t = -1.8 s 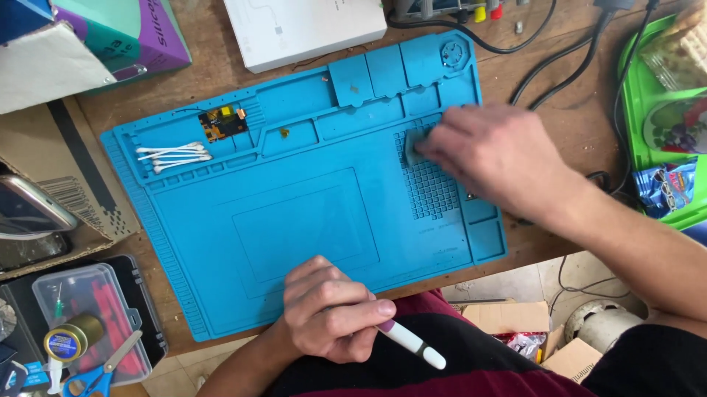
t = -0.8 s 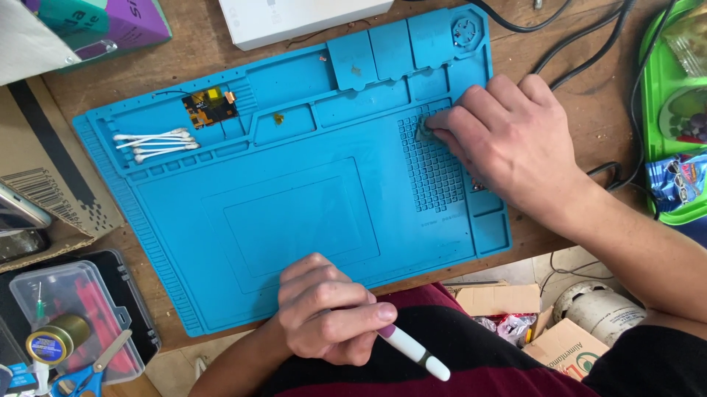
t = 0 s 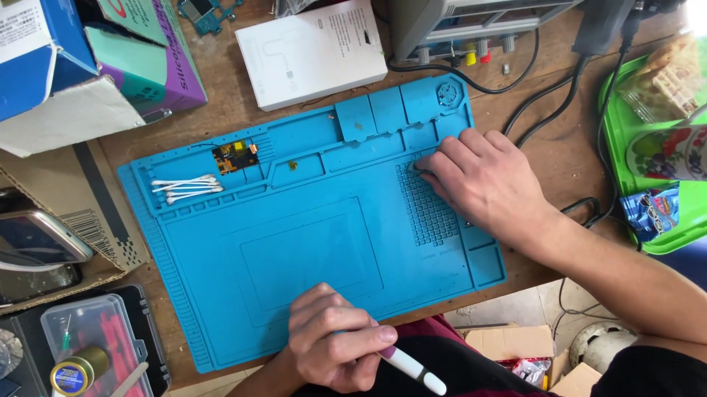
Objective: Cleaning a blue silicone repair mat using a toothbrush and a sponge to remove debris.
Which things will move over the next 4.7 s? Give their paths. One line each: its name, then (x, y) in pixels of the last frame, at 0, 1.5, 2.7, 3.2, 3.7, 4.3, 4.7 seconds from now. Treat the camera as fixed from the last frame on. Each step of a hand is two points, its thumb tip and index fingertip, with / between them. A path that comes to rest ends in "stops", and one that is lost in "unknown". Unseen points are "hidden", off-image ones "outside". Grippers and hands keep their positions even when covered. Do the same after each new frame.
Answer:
white and purple toothbrush: (387, 351) (363, 272) (328, 251) stops
square green scouring sponge: (418, 167) (351, 230) stops
left hand: (382, 342)/(391, 331) (401, 291)/(411, 302) (412, 345)/(394, 364) outside outside outside/(230, 332) (336, 381)/(289, 304)
right hand: (423, 168)/(432, 164) (419, 330)/(397, 289) (421, 313)/(419, 299) (647, 254)/(608, 231) unknown

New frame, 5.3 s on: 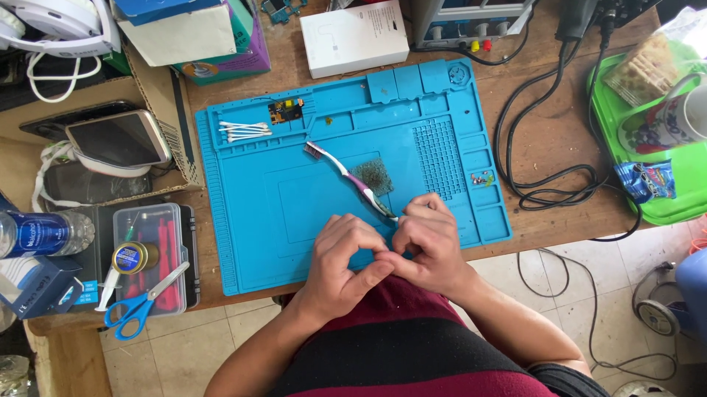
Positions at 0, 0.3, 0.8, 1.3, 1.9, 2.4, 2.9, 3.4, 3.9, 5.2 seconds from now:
white and purple toothbrush: (353, 179) (353, 179) (353, 179) (353, 179) (353, 179) (353, 179) (353, 179) (353, 179) (353, 179) outside
left hand: (394, 263)/(386, 257) (380, 257)/(375, 274) (403, 249)/(399, 238) (364, 234)/(361, 169) (397, 260)/(427, 263) (345, 216)/(363, 265) (408, 247)/(404, 237) (412, 254)/(412, 248) (337, 188)/(349, 170) (327, 192)/(249, 108)
right hand: (376, 258)/(399, 255) (371, 272)/(390, 270) (531, 179)/(507, 198) (509, 166)/(498, 165) (389, 256)/(388, 252) (374, 257)/(380, 257) (402, 250)/(405, 254) (420, 255)/(421, 261) (458, 275)/(431, 251) outside

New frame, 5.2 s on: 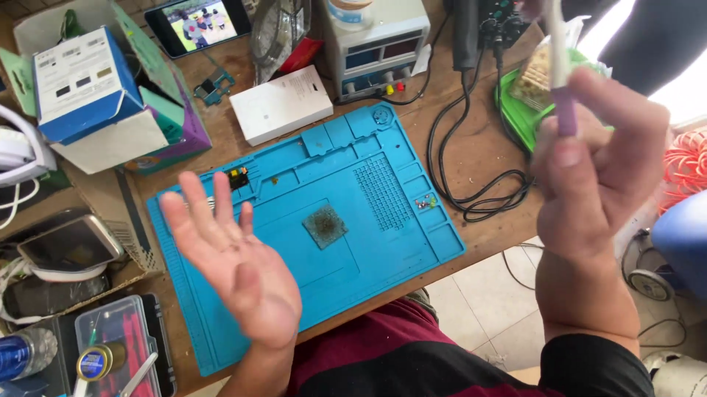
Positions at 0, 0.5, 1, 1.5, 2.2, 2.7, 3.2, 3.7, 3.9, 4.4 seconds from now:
white and purple toothbrush: (562, 94) (419, 165) (589, 148) (407, 217) (467, 195) (423, 177) (417, 176) (412, 174) (405, 180) (399, 213)
left hand: (249, 261)/(170, 199) (210, 209)/(223, 150) (361, 193)/(416, 166) (407, 262)/(404, 250) (428, 282)/(436, 258) (419, 297)/(430, 283) stops
right hand: (564, 143)/(581, 85) (424, 218)/(417, 129) (509, 179)/(621, 118) (401, 261)/(399, 230) (460, 270)/(458, 210) (435, 194)/(422, 169) (428, 188)/(415, 173) (422, 188)/(407, 177) (417, 194)/(403, 187) (412, 206)/(395, 200)

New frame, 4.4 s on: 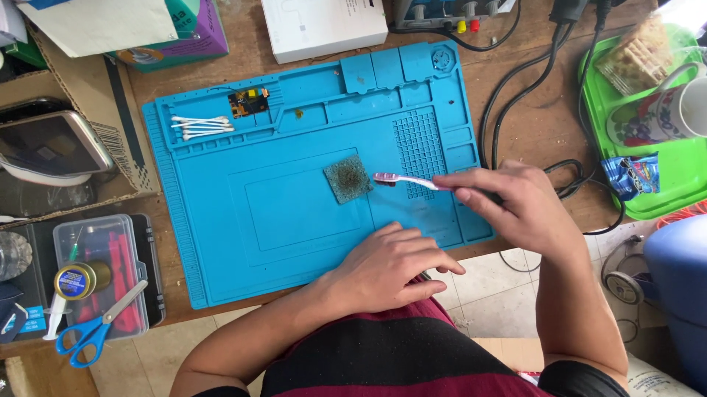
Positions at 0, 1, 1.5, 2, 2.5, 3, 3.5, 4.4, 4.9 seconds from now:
white and purple toothbrush: (439, 185) (437, 147) (367, 115) (353, 117) (317, 176) (321, 175) (370, 201) (277, 185) (376, 205)
left hand: (447, 287)/(456, 271) (304, 189)/(361, 132) (84, 225)/(122, 100) (201, 195)/(252, 111) (275, 184)/(322, 112) (287, 184)/(321, 113) (362, 237)/(372, 138) (270, 229)/(240, 117) (430, 268)/(443, 178)
right hand: (461, 183)/(441, 171) (469, 203)/(446, 153) (419, 197)/(401, 184) (409, 204)/(387, 194) (565, 192)/(506, 117) (553, 190)/(488, 111) (677, 199)/(636, 113) (658, 171)/(632, 161) (438, 239)/(432, 220)

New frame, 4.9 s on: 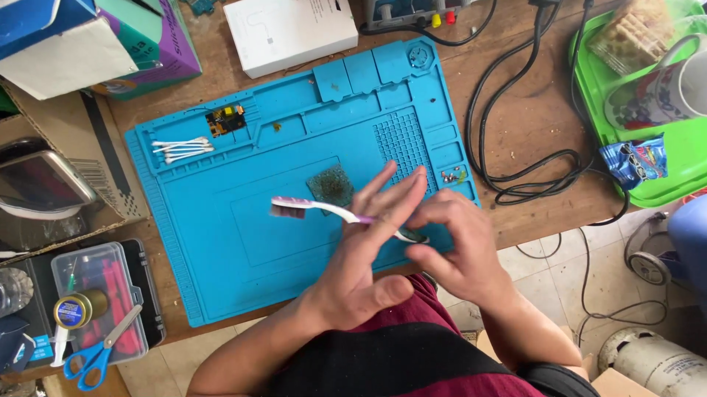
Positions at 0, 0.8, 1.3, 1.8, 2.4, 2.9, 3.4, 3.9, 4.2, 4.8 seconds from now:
white and purple toothbrush: (353, 217) (435, 161) (447, 152) (457, 176) (447, 176) (461, 169) (431, 198) (464, 157) (457, 153) (546, 145)
left hand: (403, 287)/(420, 186) (439, 304)/(460, 271) (440, 301)/(459, 268) (444, 289)/(460, 255) (445, 294)/(462, 262) (453, 308)/(475, 284) (467, 345)/(496, 332) (469, 322)/(491, 312) (445, 286)/(462, 265) (339, 209)/(338, 162)
right hand: (423, 247)/(419, 225) (458, 182)/(452, 163) (469, 174)/(451, 159) (478, 194)/(467, 173) (471, 189)/(460, 172) (481, 187)/(471, 176) (457, 202)/(444, 194) (488, 173)/(488, 157) (493, 166)/(481, 154) (514, 163)/(531, 132)

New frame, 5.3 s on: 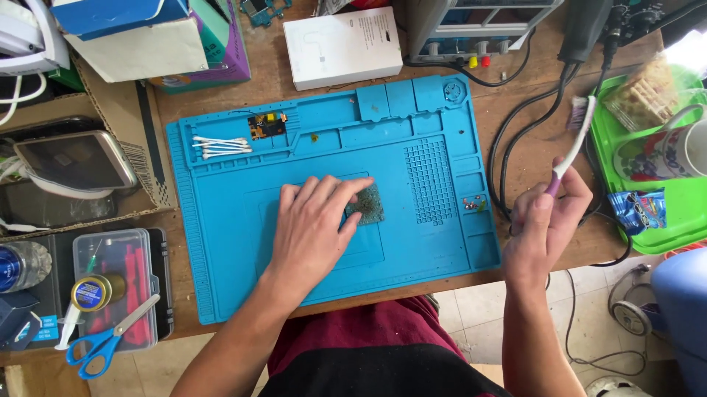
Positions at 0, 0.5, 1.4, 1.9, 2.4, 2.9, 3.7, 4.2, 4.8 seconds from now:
white and purple toothbrush: (559, 173) (534, 185) (444, 194) (460, 227) (472, 196) (479, 197) (488, 199) (458, 222) (465, 194)
square green scouring sponge: (363, 204) (361, 213) (361, 205) (350, 202) (352, 188) (347, 181) stops
left hand: (358, 214)/(368, 180) (354, 217)/(365, 186) (360, 200)/(356, 192) (347, 195)/(340, 191) (335, 183)/(332, 178) (327, 178)/(326, 173) stops
right hand: (548, 196)/(556, 165) (533, 206)/(540, 170) (460, 204)/(450, 193) (483, 223)/(472, 216) (488, 206)/(475, 202) (496, 207)/(483, 205) (509, 203)/(493, 202) (479, 222)/(464, 220) (484, 202)/(470, 197)

